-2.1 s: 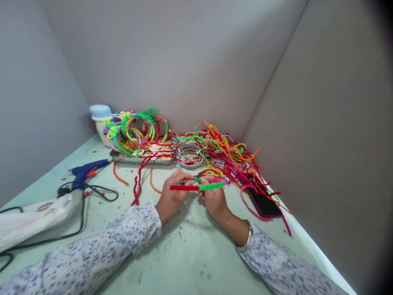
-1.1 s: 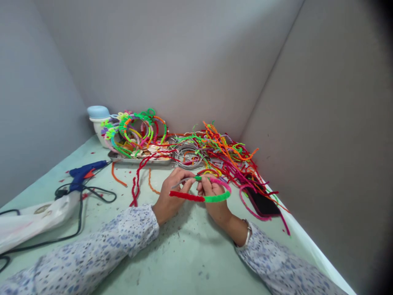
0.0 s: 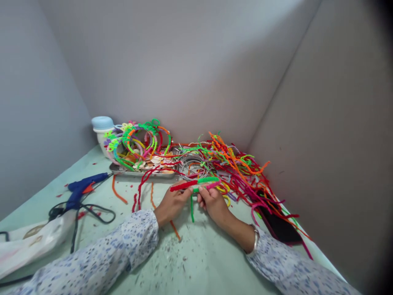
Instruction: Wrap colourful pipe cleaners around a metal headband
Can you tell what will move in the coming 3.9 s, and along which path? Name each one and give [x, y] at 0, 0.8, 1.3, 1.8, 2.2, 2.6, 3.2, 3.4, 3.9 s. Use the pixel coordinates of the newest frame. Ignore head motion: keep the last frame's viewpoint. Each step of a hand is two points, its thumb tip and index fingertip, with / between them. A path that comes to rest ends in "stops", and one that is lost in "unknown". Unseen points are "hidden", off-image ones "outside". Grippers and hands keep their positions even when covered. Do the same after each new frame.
metal headband with red, green and pink wrapping: [198, 182] [195, 189] [194, 187] [194, 190] [194, 190] [194, 190] [201, 187] stops

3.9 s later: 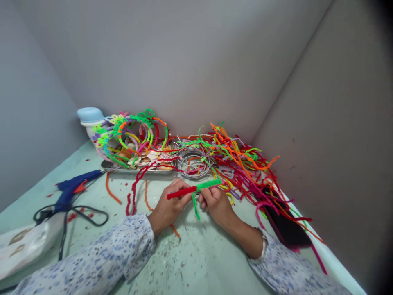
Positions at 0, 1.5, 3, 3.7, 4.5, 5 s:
metal headband with red, green and pink wrapping: [196, 188] [192, 192] [189, 188] [190, 182] [192, 170] [187, 182]
green pipe cleaner: [195, 204] [185, 179] [184, 179] [185, 182] [188, 185] [191, 190]
right hand: [201, 188]/[200, 201] [201, 191]/[198, 201] [194, 192]/[195, 204] [192, 192]/[193, 199] [200, 185]/[199, 188] [199, 189]/[196, 191]

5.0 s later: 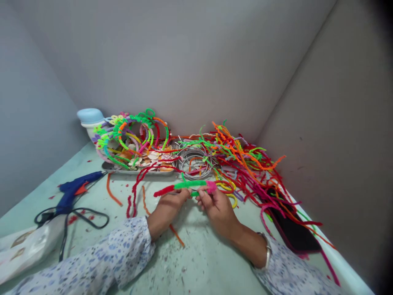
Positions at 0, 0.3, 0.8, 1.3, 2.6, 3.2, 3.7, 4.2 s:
metal headband with red, green and pink wrapping: [188, 184] [198, 172] [196, 177] [195, 179] [195, 188] [196, 184] [198, 183] [197, 172]
green pipe cleaner: [193, 193] [196, 191] [198, 193] [198, 192] [201, 195] [199, 191] [200, 193] [197, 193]

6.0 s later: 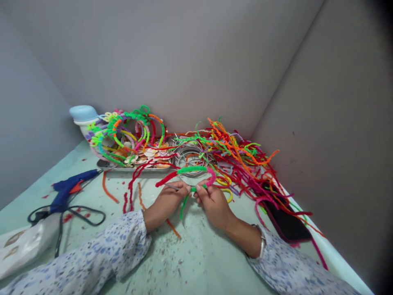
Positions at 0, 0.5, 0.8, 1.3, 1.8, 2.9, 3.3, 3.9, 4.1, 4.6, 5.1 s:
metal headband with red, green and pink wrapping: [189, 170] [191, 177] [189, 175] [192, 172] [189, 171] [191, 186] [188, 193] [197, 174] [199, 168] [197, 170] [195, 173]
green pipe cleaner: [184, 202] [186, 203] [186, 203] [187, 201] [186, 202] [186, 203] [183, 204] [190, 194] stops
left hand: [192, 187]/[189, 196] [193, 186]/[188, 196] [193, 187]/[188, 197] [194, 185]/[190, 196] [194, 186]/[189, 197] [196, 190]/[193, 196] [191, 188]/[187, 195] [191, 190]/[191, 195] [192, 191]/[193, 189] stops

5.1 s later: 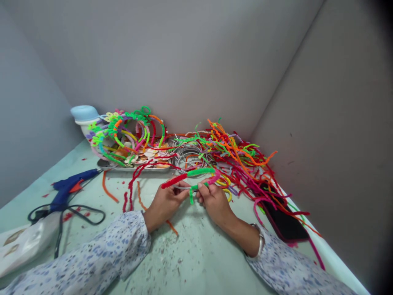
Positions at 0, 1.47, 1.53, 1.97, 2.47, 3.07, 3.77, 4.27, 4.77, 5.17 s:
metal headband with red, green and pink wrapping: [194, 173] [189, 184] [188, 182] [184, 188] [187, 182] [189, 174] [226, 181] [194, 158] [191, 153] [193, 154]
green pipe cleaner: [192, 193] [186, 178] [190, 187] [184, 179] [190, 187] [188, 186] [198, 189] [204, 185] [205, 179] [207, 178]
right hand: [199, 182]/[197, 196] [199, 184]/[196, 199] [198, 185]/[197, 200] [198, 188]/[198, 198] [199, 185]/[197, 198] [197, 185]/[196, 197] [207, 175]/[211, 187] [207, 172]/[212, 184] [211, 171]/[206, 175] [214, 171]/[209, 175]

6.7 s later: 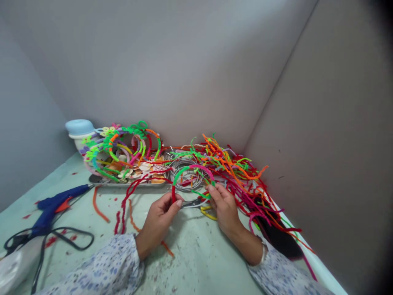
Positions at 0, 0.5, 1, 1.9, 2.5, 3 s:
green pipe cleaner: [204, 196] [200, 197] [194, 205] [192, 205] stops
left hand: [182, 201]/[182, 201] [189, 209]/[187, 203] [190, 210]/[190, 206] [188, 207]/[188, 207] [190, 207]/[190, 207] [191, 207]/[191, 206]
right hand: [210, 187]/[208, 193] [206, 191]/[205, 197] [196, 200]/[195, 203] [195, 202]/[195, 203] [194, 203]/[195, 204] [194, 206]/[194, 206]

